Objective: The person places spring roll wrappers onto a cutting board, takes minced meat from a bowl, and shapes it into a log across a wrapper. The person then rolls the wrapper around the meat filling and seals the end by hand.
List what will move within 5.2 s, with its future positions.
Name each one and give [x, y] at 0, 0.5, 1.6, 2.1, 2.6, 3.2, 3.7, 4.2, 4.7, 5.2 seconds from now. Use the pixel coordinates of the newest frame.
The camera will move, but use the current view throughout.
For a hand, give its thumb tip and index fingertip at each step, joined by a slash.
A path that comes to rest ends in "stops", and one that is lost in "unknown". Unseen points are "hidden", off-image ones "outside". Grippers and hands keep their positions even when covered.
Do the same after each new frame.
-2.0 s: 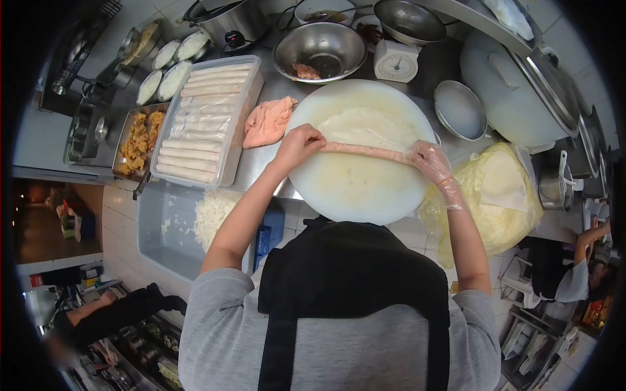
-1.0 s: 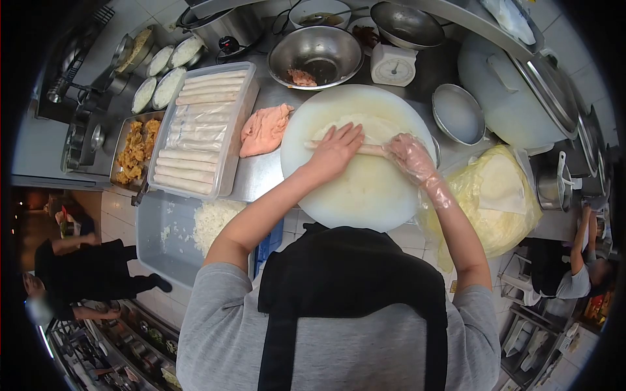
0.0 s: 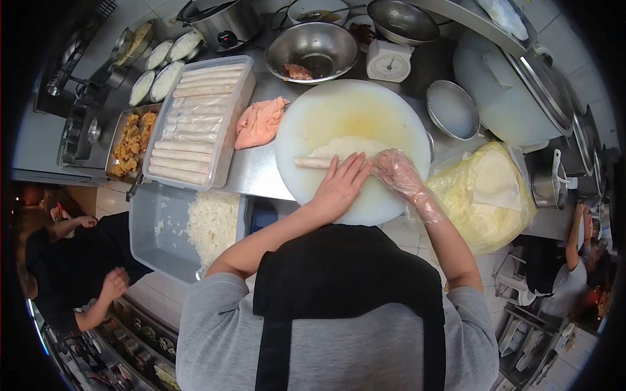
left hand: [357, 193]/[367, 163] [368, 199]/[368, 163] unknown
right hand: [375, 172]/[376, 165] [452, 128]/[460, 123] [371, 142]/[380, 133] [453, 119]/[462, 116] [335, 151]/[346, 140] [365, 151]/[374, 140] [343, 138]/[354, 125] [439, 99]/[450, 99] [389, 113]/[407, 113] [328, 155]/[332, 139]

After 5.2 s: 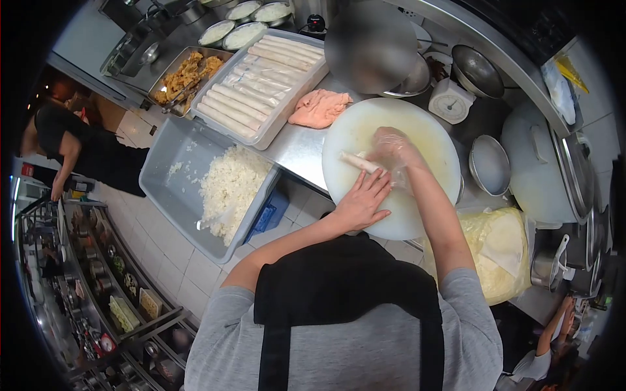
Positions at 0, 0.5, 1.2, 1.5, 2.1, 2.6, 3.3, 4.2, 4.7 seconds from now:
meat-filled spring roll: [383, 173] [393, 181] [404, 169] [403, 161] [392, 173] [404, 147] [451, 168] [454, 169] [435, 165]
left hand: [388, 213]/[389, 185] [385, 215]/[395, 184] [390, 171]/[404, 165] [395, 161]/[406, 156] [393, 208]/[409, 184] [433, 171]/[439, 152] [478, 170]/[481, 160] [491, 165]/[498, 152] [477, 153]/[464, 153]
right hand: [372, 161]/[380, 149] [431, 196]/[441, 187] [418, 175]/[421, 175] [416, 169]/[417, 166] [417, 180]/[417, 174] [457, 200]/[461, 193] [455, 169]/[470, 149] [485, 174]/[493, 152] [444, 165]/[435, 157]

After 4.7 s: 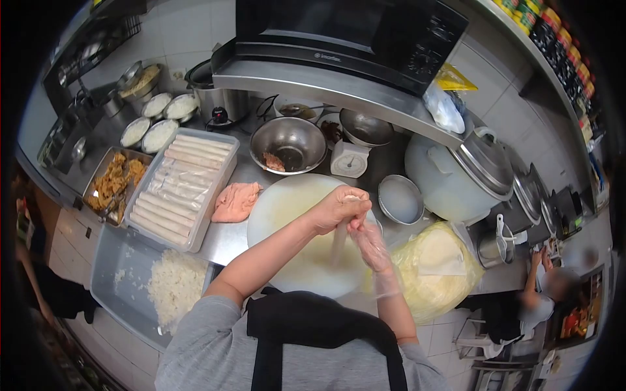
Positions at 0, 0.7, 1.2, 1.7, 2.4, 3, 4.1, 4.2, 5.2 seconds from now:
meat-filled spring roll: [341, 231] [345, 221] [340, 224] [336, 227] [320, 208] [320, 235] [339, 216] [341, 220] [331, 236]
left hand: [371, 210]/[361, 213] [368, 221]/[367, 218] [373, 225]/[366, 224] [371, 227]/[370, 223] [281, 161]/[310, 155] [348, 225]/[343, 226] [356, 215]/[357, 189] [360, 212]/[359, 182] [357, 233]/[354, 229]
right hand: [350, 227]/[341, 221] [346, 217]/[349, 204] [351, 222]/[352, 209] [348, 231]/[351, 212] [348, 243]/[333, 224] [333, 224]/[329, 206] [343, 226]/[342, 209] [337, 231]/[332, 222] [337, 234]/[340, 217]

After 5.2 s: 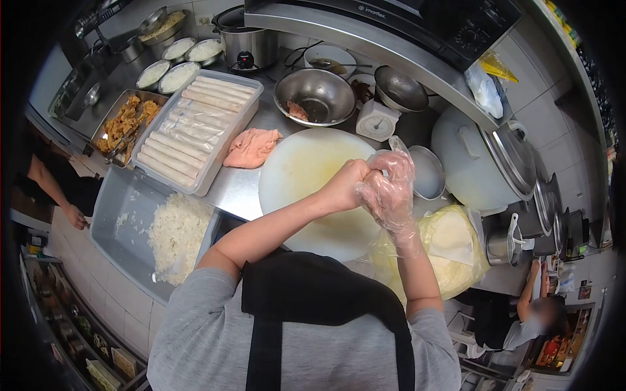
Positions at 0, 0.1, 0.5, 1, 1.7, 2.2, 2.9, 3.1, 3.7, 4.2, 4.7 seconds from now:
meat-filled spring roll: [352, 194] [349, 190] [345, 195] [344, 196] [349, 195] [352, 201] [348, 203] [346, 204] [350, 195] [354, 189] [341, 184]
left hand: [380, 195]/[377, 191] [382, 191]/[378, 188] [383, 199]/[379, 194] [376, 206]/[386, 188] [377, 197]/[387, 176] [376, 203]/[375, 193] [381, 197]/[373, 200] [378, 195]/[376, 196] [372, 195]/[372, 189] [376, 185]/[375, 185] [308, 129]/[326, 122]
right hand: [359, 191]/[366, 174] [366, 191]/[368, 170] [364, 199]/[364, 177] [364, 209]/[366, 183] [358, 193]/[368, 169] [349, 209]/[340, 202] [365, 209]/[366, 182] [360, 203]/[361, 180] [352, 189]/[362, 179] [356, 195]/[364, 177] [352, 198]/[339, 167]

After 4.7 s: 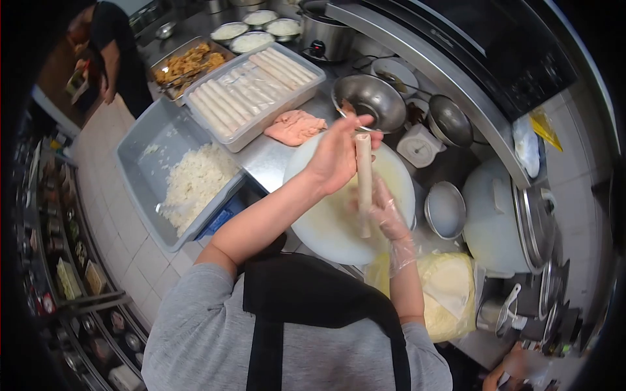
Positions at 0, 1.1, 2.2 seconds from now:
meat-filled spring roll: [364, 182] [245, 92] hidden
left hand: [351, 117]/[370, 119] [198, 190]/[198, 178] [387, 252]/[392, 251]
right hand: [370, 199]/[369, 169] [240, 94]/[240, 89] [437, 282]/[443, 276]

